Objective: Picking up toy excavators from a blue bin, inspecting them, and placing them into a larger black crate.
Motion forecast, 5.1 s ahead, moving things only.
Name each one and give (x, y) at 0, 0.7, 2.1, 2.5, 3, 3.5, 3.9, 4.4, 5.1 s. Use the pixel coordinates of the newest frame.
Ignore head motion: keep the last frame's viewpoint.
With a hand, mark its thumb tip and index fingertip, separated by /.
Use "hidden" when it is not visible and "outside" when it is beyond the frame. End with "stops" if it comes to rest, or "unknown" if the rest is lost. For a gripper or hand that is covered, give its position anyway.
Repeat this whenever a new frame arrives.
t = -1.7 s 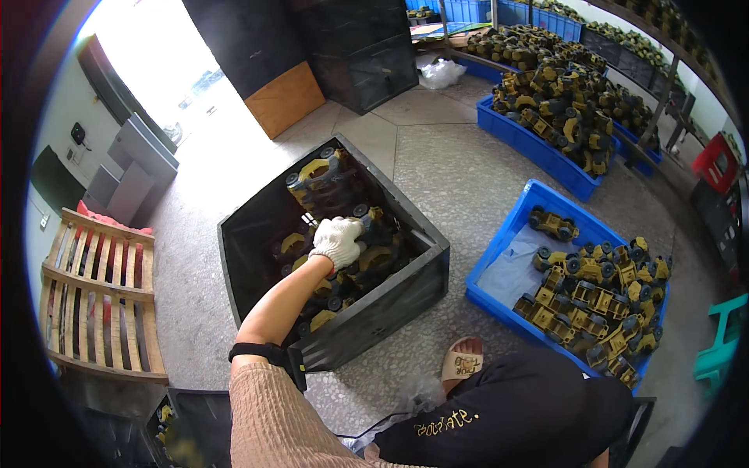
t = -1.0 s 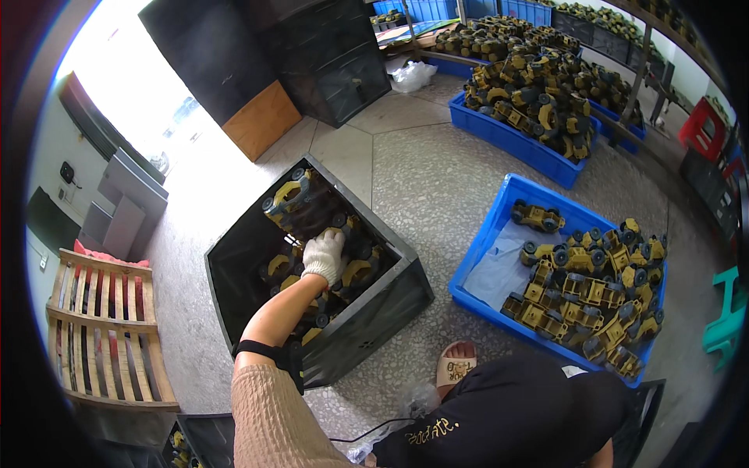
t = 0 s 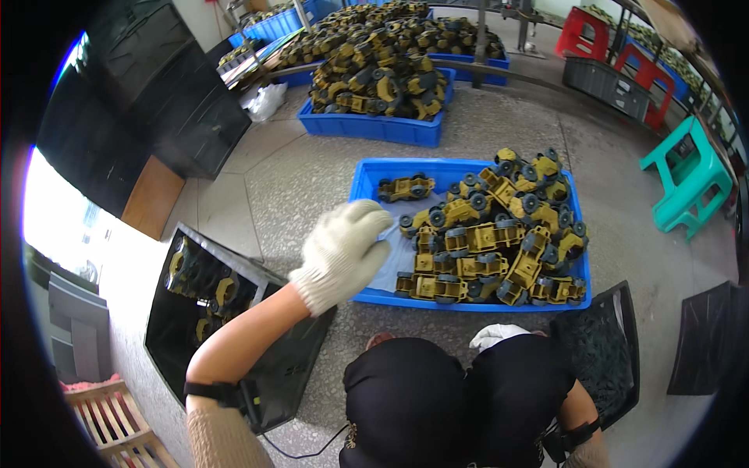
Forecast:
yellow and grey toy excavator: (405, 187) (405, 190) (510, 271) (512, 275) (535, 274) (524, 276) (522, 276) (522, 275) (499, 244)
small dark grey plastic arm part: hidden hidden hidden hidden (539, 299) (521, 307) (515, 308) (517, 306) (513, 267)
left hand: (380, 243)/(383, 222) (403, 200)/(404, 186) (493, 271)/(502, 261) (489, 280)/(498, 268) (522, 299)/(519, 289) (507, 304)/(510, 288) (503, 302)/(506, 288) (513, 315)/(506, 291) (481, 279)/(475, 252)
right hand: (480, 346)/(474, 348) (481, 351)/(471, 357) (574, 309)/(576, 298) (586, 319)/(589, 323) (544, 308)/(549, 293) (529, 313)/(529, 304) (519, 315)/(523, 304) (518, 312)/(520, 303) (522, 291)/(527, 261)

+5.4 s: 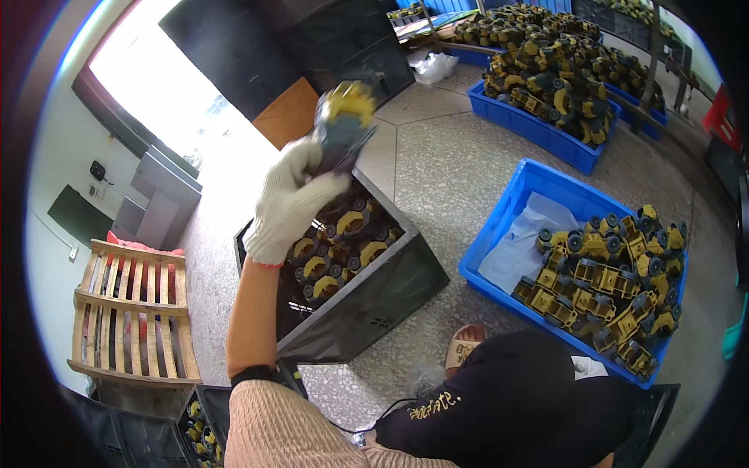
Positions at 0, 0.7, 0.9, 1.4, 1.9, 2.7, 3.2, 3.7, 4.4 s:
yellow and grey toy excavator: (339, 131) (341, 208) (340, 208) hidden hidden hidden hidden hidden hidden
yellow and grey toy excavator: (605, 278) (605, 278) (605, 278) (605, 278) (603, 272) (584, 242) (561, 222) (598, 290) (640, 336)
left hand: (339, 180)/(337, 163) (346, 223)/(345, 216) (343, 223)/(343, 208) (431, 187)/(434, 158) (611, 304)/(629, 282) (592, 271)/(589, 255) (571, 222)/(576, 221) (608, 304)/(609, 301) (635, 359)/(637, 344)
right hand: (557, 373)/(552, 367) (560, 370)/(555, 363) (562, 370)/(555, 364) (556, 373)/(546, 365) (559, 374)/(548, 363) (559, 363)/(548, 356) (637, 390)/(637, 383) (638, 406)/(640, 414) (636, 364)/(643, 366)

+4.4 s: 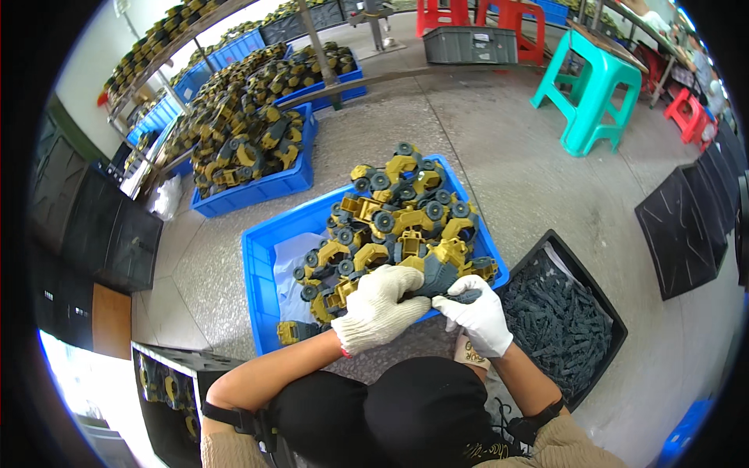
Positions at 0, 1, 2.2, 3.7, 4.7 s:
yellow and grey toy excavator: (426, 274) (413, 275) (145, 393) (155, 388) hidden
yellow and grey toy excavator: (300, 332) (300, 332) (300, 332) (300, 332) (361, 291)
left hand: (425, 305)/(414, 292) (429, 319)/(410, 295) (163, 408)/(154, 404) (294, 318)/(280, 298) (341, 291)/(346, 272)
right hand: (436, 302)/(450, 293) (436, 287)/(441, 285) (406, 338)/(402, 335) (397, 353)/(392, 352) (378, 315)/(375, 287)

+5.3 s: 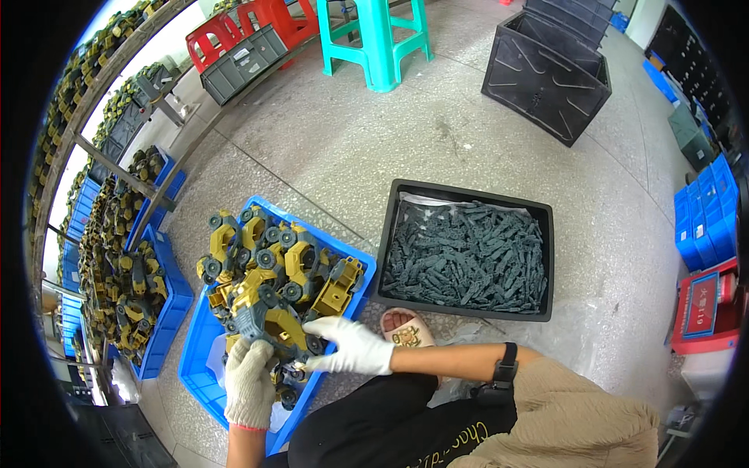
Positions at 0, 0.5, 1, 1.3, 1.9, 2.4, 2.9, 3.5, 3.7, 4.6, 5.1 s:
yellow and grey toy excavator: (274, 324) (271, 329) (290, 321) (296, 326) (290, 325) (262, 319) outside outside outside hidden hidden
small dark grey plastic arm part: hidden hidden (319, 349) (318, 356) (321, 350) (297, 337) outside hidden hidden hidden hidden
left hand: (259, 347)/(261, 339) (262, 355)/(261, 339) (295, 361)/(288, 354) (298, 367)/(287, 355) (316, 374)/(284, 362) (286, 374)/(259, 373) unknown
right hand: (312, 360)/(310, 321) (423, 246)/(424, 241) (333, 349)/(322, 337) (328, 355)/(322, 345) (326, 355)/(324, 344) (302, 338)/(301, 332) (335, 361)/(337, 359) (333, 402)/(339, 394) (339, 403)/(346, 395) (352, 405)/(356, 401) (348, 405)/(351, 403)

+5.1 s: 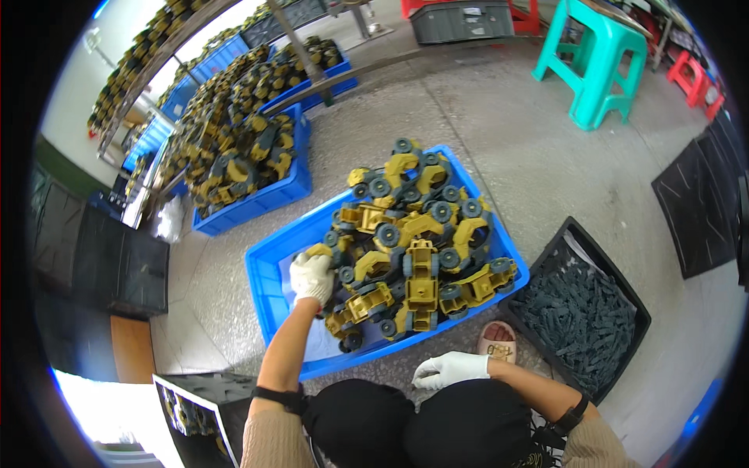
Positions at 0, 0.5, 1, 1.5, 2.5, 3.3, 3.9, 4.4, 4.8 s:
yellow and grey toy excavator: (323, 257) (315, 276) (388, 298) (418, 302) (417, 301) (414, 303) (390, 294) (147, 396) (222, 418)
small dark grey plastic arm part: hidden hidden (556, 270) (522, 300) (426, 344) (440, 335) (272, 387) (159, 394) hidden
left hand: (331, 270)/(328, 262) (309, 297)/(312, 289) (388, 323)/(390, 313) (413, 331)/(415, 318) (420, 355)/(401, 339) (422, 367)/(401, 346) (397, 352)/(374, 342) (177, 418)/(164, 416) (233, 433)/(224, 427)
right hand: (419, 383)/(416, 381) (565, 279)/(562, 276) (553, 282)/(560, 278) (520, 301)/(517, 290) (444, 344)/(429, 342) (436, 338)/(440, 327) (422, 315)/(429, 314) (430, 347)/(421, 341) (424, 337)/(421, 339)

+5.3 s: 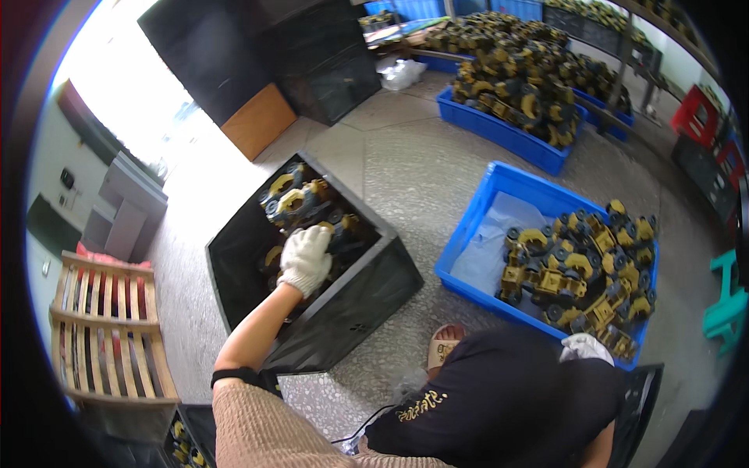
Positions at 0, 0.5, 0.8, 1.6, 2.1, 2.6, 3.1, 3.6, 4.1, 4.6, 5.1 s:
yellow and grey toy excavator: (552, 283) (552, 283) (564, 281) (586, 302) (600, 297) (608, 290) (637, 308) (636, 309) (647, 307) (637, 283) (308, 169)
small dark grey plastic arm part: hidden hidden hidden hidden hidden hidden (622, 377) (616, 340) (617, 343) (520, 282) (346, 184)
left hand: (325, 255)/(328, 236) (513, 277)/(519, 266) (552, 303)/(567, 283) (570, 294)/(568, 272) (572, 296)/(575, 296) (582, 268)/(580, 273) (614, 318)/(608, 316) (612, 332)/(610, 318) (617, 350)/(627, 327) (620, 327)/(618, 298) (333, 205)/(312, 191)
right hand: (577, 345)/(566, 343) (570, 350)/(557, 347) (563, 353)/(550, 347) (573, 317)/(569, 316) (590, 339)/(591, 332) (603, 407)/(607, 402) (638, 364)/(634, 363) (625, 334)/(623, 336) (632, 332)/(620, 336) (629, 310)/(619, 322) (552, 343)/(553, 341)

